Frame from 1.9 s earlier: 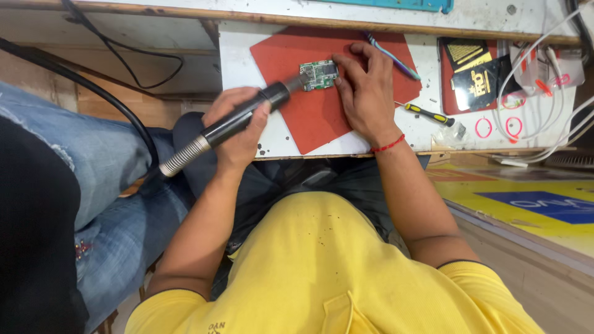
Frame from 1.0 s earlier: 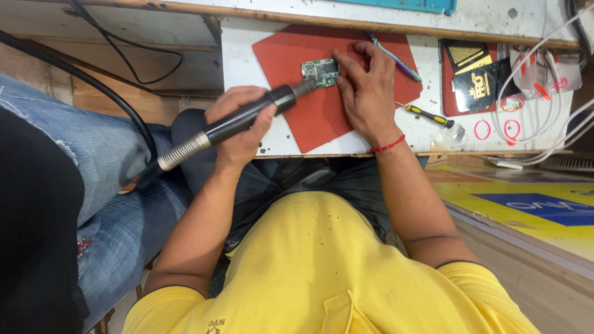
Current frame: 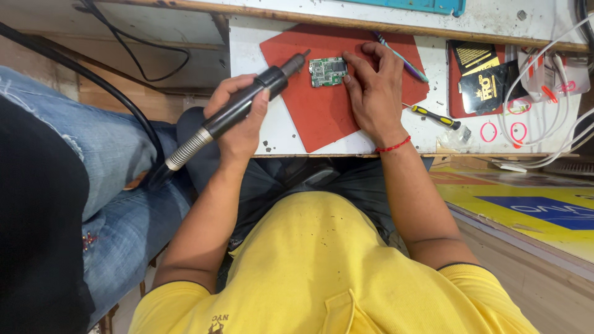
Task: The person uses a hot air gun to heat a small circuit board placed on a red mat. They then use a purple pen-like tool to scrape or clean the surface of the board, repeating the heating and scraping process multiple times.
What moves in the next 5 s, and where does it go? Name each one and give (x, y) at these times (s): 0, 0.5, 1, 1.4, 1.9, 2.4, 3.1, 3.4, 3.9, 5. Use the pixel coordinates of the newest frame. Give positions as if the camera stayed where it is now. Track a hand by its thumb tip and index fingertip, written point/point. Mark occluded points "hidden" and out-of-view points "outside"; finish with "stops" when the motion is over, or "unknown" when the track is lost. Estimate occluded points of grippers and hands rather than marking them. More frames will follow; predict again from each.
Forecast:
black hot air gun: (238, 109) (237, 112) (238, 116) (242, 119) (236, 116) (241, 117) (241, 117) (248, 126) (238, 121) (247, 126)
left hand: (266, 93)/(253, 83) (268, 100)/(258, 91) (269, 103)/(260, 94) (276, 107)/(267, 96) (265, 105)/(256, 93) (272, 107)/(262, 89) (274, 107)/(265, 93) (273, 112)/(268, 103) (267, 104)/(258, 94) (277, 111)/(266, 99)

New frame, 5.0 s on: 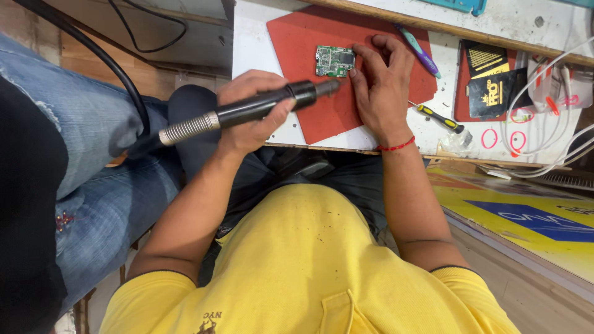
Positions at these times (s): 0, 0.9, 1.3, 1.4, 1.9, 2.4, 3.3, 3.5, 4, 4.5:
black hot air gun: (252, 109) (247, 100) (242, 92) (252, 102) (251, 100) (247, 94) (249, 103) (252, 105) (246, 102) (251, 100)
left hand: (287, 96)/(277, 81) (282, 87)/(272, 75) (282, 86)/(272, 71) (287, 92)/(278, 77) (287, 89)/(274, 69) (287, 83)/(273, 64) (283, 87)/(271, 74) (288, 93)/(279, 79) (282, 87)/(270, 75) (289, 90)/(278, 73)

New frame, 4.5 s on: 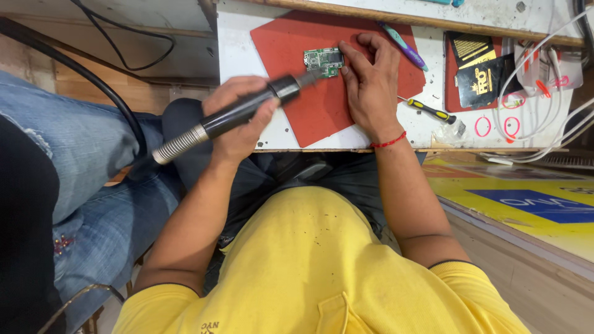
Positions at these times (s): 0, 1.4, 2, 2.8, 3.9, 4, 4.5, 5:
black hot air gun: (237, 113) (243, 111) (245, 110) (234, 107) (228, 104) (231, 116) (225, 107) (228, 106)
right hand: (344, 69)/(342, 46) (340, 72)/(340, 49) (339, 73)/(339, 52) (328, 80)/(348, 69) (336, 85)/(331, 35) (329, 88)/(327, 40) (330, 90)/(328, 47) (329, 95)/(324, 48)

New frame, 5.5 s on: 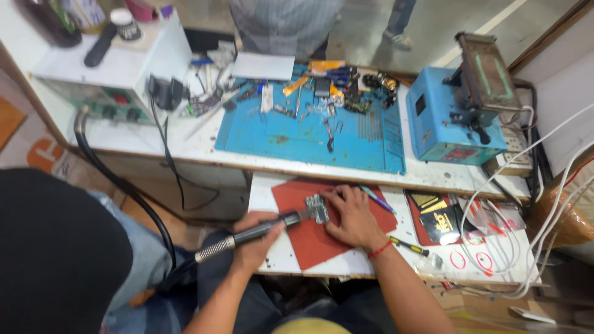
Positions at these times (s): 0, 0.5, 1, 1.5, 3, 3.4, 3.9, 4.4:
black hot air gun: (254, 233) (263, 242) (259, 238) (259, 236) (253, 231) (254, 229) (257, 230) (254, 238)
left hand: (282, 225)/(275, 217) (289, 236)/(284, 228) (285, 232)/(278, 225) (285, 229)/(277, 221) (280, 223)/(272, 214) (281, 224)/(273, 217) (283, 225)/(274, 216) (280, 233)/(272, 224)
right hand: (326, 226)/(323, 193) (328, 229)/(325, 199) (326, 222)/(329, 193) (323, 225)/(323, 197) (332, 208)/(327, 194) (328, 210)/(327, 195) (326, 213)/(324, 198) (327, 217)/(325, 201)

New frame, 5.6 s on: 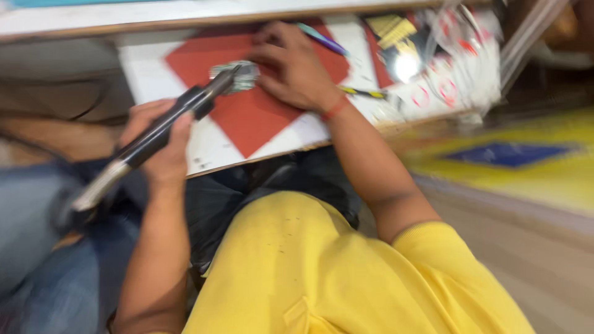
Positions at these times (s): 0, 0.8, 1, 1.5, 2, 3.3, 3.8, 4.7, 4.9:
black hot air gun: (156, 135) (152, 144) (159, 142) (150, 146) (149, 142) (127, 139) (136, 134) (133, 130) (138, 135)
left hand: (188, 119)/(173, 111) (173, 127)/(154, 120) (180, 133)/(166, 124) (177, 126)/(163, 115) (177, 123)/(162, 113) (169, 120)/(157, 117) (166, 108)/(153, 107) (163, 99)/(147, 95) (167, 110)/(152, 107)
right hand: (258, 78)/(251, 58) (249, 90)/(240, 67) (255, 89)/(243, 64) (256, 91)/(246, 69) (256, 89)/(245, 64) (238, 76)/(224, 56) (244, 73)/(231, 54) (237, 75)/(224, 52) (238, 71)/(226, 48)

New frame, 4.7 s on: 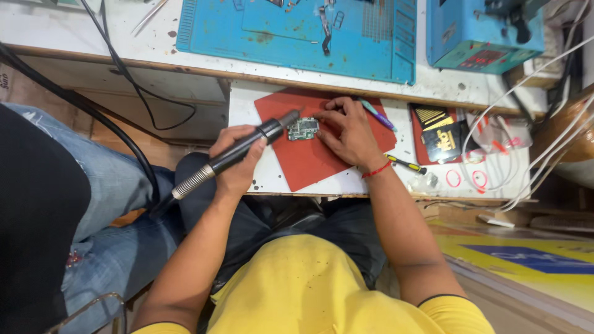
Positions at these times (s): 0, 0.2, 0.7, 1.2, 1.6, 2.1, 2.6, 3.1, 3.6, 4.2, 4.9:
small green circuit board: (303, 129) (303, 129) (303, 129) (306, 124) (309, 120) (308, 122) (307, 117) (304, 123) (304, 123) (304, 123) hidden
right hand: (319, 136)/(316, 118) (321, 134)/(319, 116) (321, 133)/(320, 116) (321, 128)/(320, 112) (324, 128)/(326, 112) (325, 127)/(324, 108) (323, 127)/(319, 103) (326, 124)/(318, 108) (321, 128)/(317, 113) (327, 124)/(324, 110) unknown

